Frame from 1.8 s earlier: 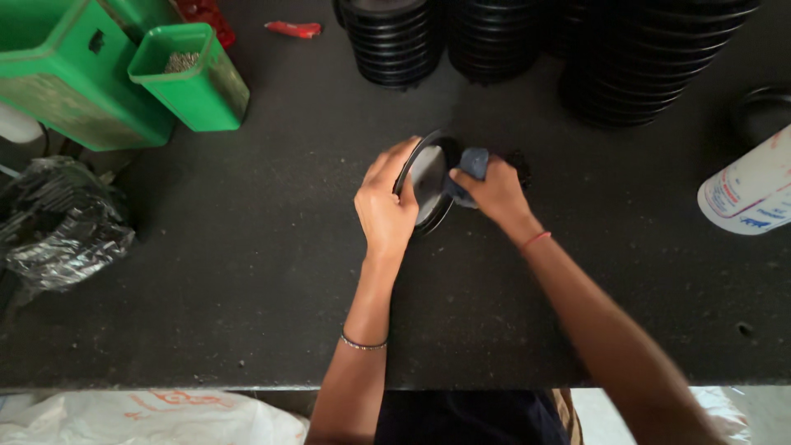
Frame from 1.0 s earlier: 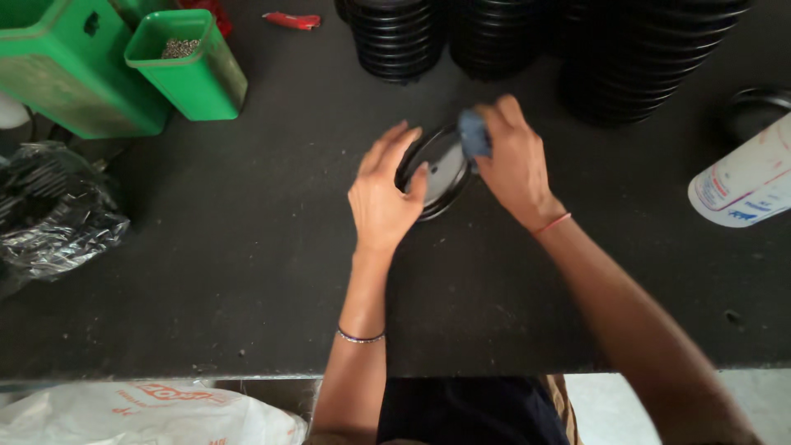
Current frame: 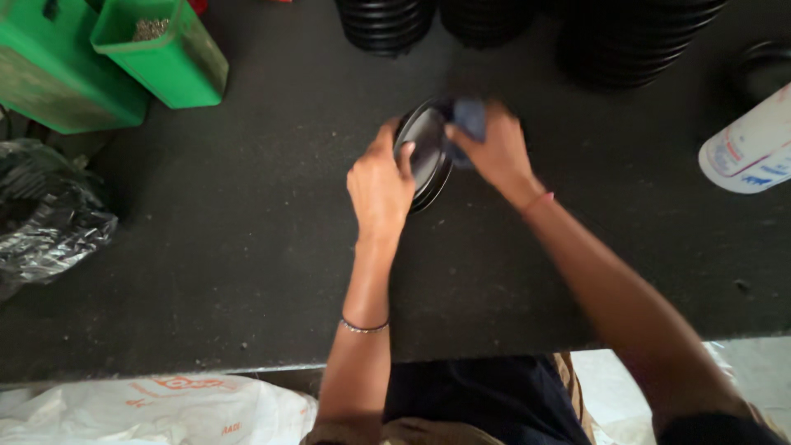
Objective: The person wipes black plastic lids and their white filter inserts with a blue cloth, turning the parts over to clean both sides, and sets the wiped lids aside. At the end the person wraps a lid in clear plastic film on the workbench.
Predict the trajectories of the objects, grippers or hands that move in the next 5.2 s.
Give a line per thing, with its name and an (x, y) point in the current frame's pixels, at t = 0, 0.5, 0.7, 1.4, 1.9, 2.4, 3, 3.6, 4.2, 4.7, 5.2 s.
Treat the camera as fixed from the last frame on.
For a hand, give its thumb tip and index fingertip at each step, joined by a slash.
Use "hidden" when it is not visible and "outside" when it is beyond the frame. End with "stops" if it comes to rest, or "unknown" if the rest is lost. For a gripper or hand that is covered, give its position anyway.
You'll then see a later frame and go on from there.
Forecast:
black round lid with white insert: (423, 155) (406, 178) (400, 150) (360, 118) (364, 120) (367, 119) (368, 114) (360, 111) (354, 110) (375, 111) (384, 109)
blue cloth: (466, 129) (412, 138) (430, 105) (439, 209) (671, 131) (647, 136) (454, 114) (446, 118) (544, 150) (683, 118) (634, 125)
left hand: (408, 143)/(395, 121) (400, 150)/(388, 136) (387, 132)/(367, 123) (330, 125)/(317, 119) (329, 126)/(333, 116) (335, 126)/(333, 119) (340, 123)/(324, 115) (329, 126)/(314, 115) (325, 123)/(311, 117) (312, 129)/(349, 109) (299, 134)/(351, 104)
right hand: (444, 130)/(462, 116) (440, 133)/(417, 102) (441, 122)/(440, 86) (437, 213)/(426, 200) (662, 140)/(687, 118) (629, 137)/(657, 110) (436, 120)/(437, 109) (431, 117)/(432, 106) (524, 148)/(531, 137) (652, 127)/(702, 85) (537, 117)/(542, 98)

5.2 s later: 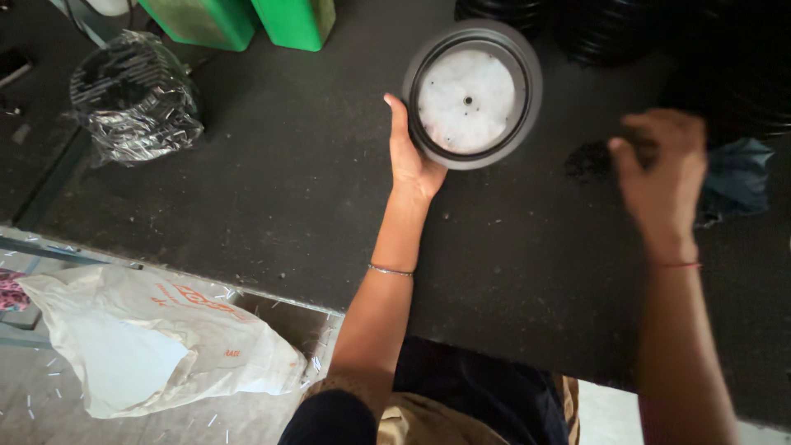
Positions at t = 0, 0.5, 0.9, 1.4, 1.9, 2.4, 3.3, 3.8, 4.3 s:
black round lid with white insert: (471, 96) (471, 105) (491, 125) (475, 167) (459, 168) (451, 167) (476, 168) (477, 165) (481, 162)
left hand: (386, 97)/(440, 84) (396, 93)/(433, 81) (427, 98)/(450, 99) (449, 134)/(436, 111) (442, 136)/(425, 112) (435, 135)/(422, 112) (459, 139)/(439, 112) (469, 137)/(446, 101) (473, 135)/(449, 98)
right hand: (619, 147)/(631, 130) (570, 157)/(568, 151) (521, 172)/(527, 149) (545, 184)/(539, 147) (600, 183)/(606, 181) (589, 191)/(589, 188) (599, 188)/(607, 178) (496, 162)/(498, 150) (495, 162)/(494, 151)

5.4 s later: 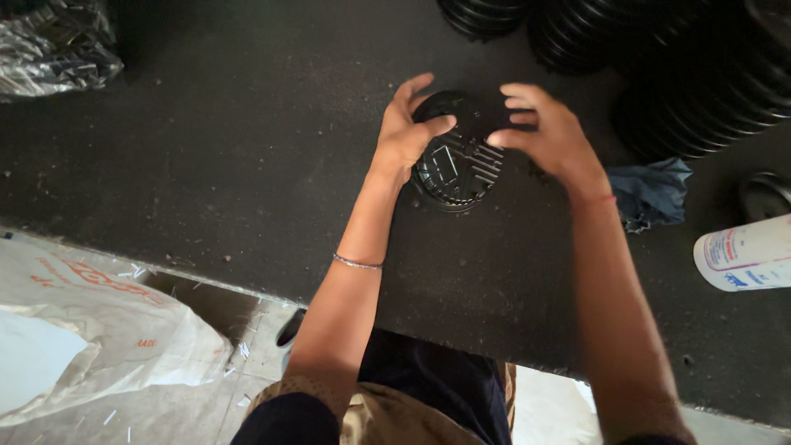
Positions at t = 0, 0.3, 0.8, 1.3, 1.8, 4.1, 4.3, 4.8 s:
black ribbed round lid: (49, 37) (49, 37) (49, 37) (49, 37) (49, 37) outside outside (340, 76)
clear plastic bag: (57, 47) (57, 47) (57, 47) (57, 47) (57, 47) outside outside (344, 79)
left hand: (452, 124)/(429, 76) (458, 123)/(436, 71) (449, 131)/(430, 68) (450, 129)/(438, 67) (447, 108)/(443, 82) outside outside (304, 38)/(263, 12)
right hand: (492, 145)/(505, 91) (479, 159)/(491, 79) (458, 163)/(473, 79) (479, 156)/(506, 95) (606, 154)/(612, 144) unknown

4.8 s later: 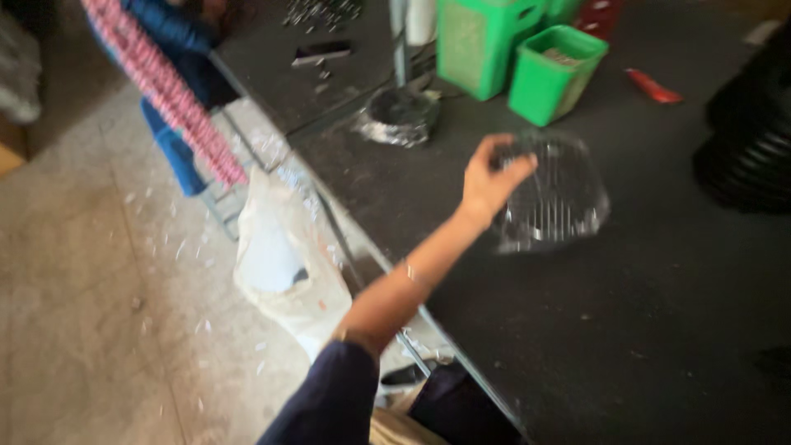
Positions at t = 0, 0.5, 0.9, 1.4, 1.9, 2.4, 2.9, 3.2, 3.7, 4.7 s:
black ribbed round lid: (549, 192) (644, 276) (612, 269) (622, 272) (649, 290) (620, 324) (629, 343) (629, 350) (635, 364) (678, 391)
clear plastic bag: (551, 195) (649, 273) (639, 271) (627, 269) (654, 285) (620, 324) (612, 335) (613, 341) (615, 352) (672, 379)
left hand: (535, 160)/(515, 137) (642, 291)/(649, 240) (662, 306)/(650, 273) (626, 306)/(622, 243) (629, 362)/(656, 278) (628, 350)/(630, 289) (598, 361)/(617, 328) (606, 357)/(608, 329) (608, 365)/(616, 339) (616, 350)/(623, 327)

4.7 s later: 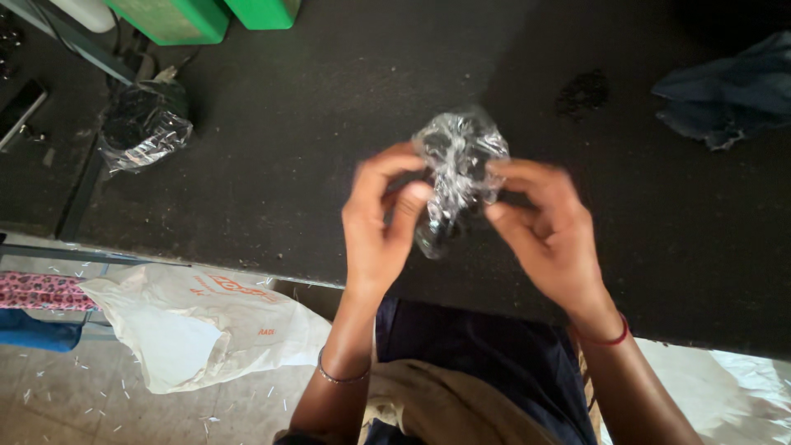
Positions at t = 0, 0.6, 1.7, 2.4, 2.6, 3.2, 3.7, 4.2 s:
black ribbed round lid: (454, 185) (453, 179) (516, 195) (474, 175) (487, 128) (473, 68) stops
clear plastic bag: (457, 176) (460, 163) (547, 206) (474, 174) (422, 158) (423, 174) (474, 180) hidden
left hand: (423, 183)/(414, 161) (390, 154)/(388, 152) (485, 153)/(479, 135) (386, 111)/(396, 119) (308, 117)/(323, 119) (404, 159)/(389, 131) (443, 208)/(472, 172) (468, 180)/(477, 152)
right hand: (496, 207)/(504, 172) (534, 171)/(535, 165) (631, 229)/(628, 214) (552, 192)/(549, 195) (540, 152)/(536, 157) (508, 113)/(508, 112) (472, 215)/(491, 160) unknown

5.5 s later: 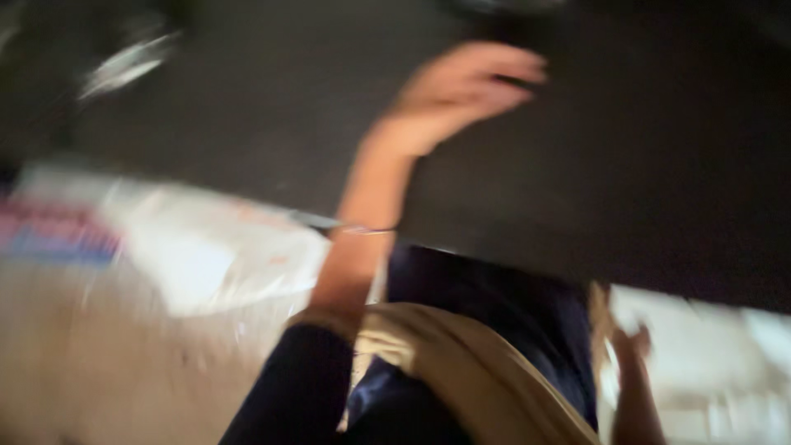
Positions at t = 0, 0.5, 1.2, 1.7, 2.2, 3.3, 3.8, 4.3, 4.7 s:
black lid wrapped in clear film: (124, 56) (124, 56) (123, 21) (283, 32) outside (423, 14) (415, 21) (415, 33) (411, 33)
left hand: (499, 101)/(520, 58) (253, 26)/(252, 7) (114, 21)/(85, 55) (220, 24)/outside outside outside (429, 12)/outside (410, 6)/outside (393, 16)/(389, 7)
right hand: (595, 307)/(600, 302) (601, 259)/(605, 254) (591, 215)/(588, 210) (555, 37)/(545, 47) (512, 12)/(517, 16) (458, 14)/outside (460, 22)/outside (453, 21)/(451, 10) (442, 41)/outside

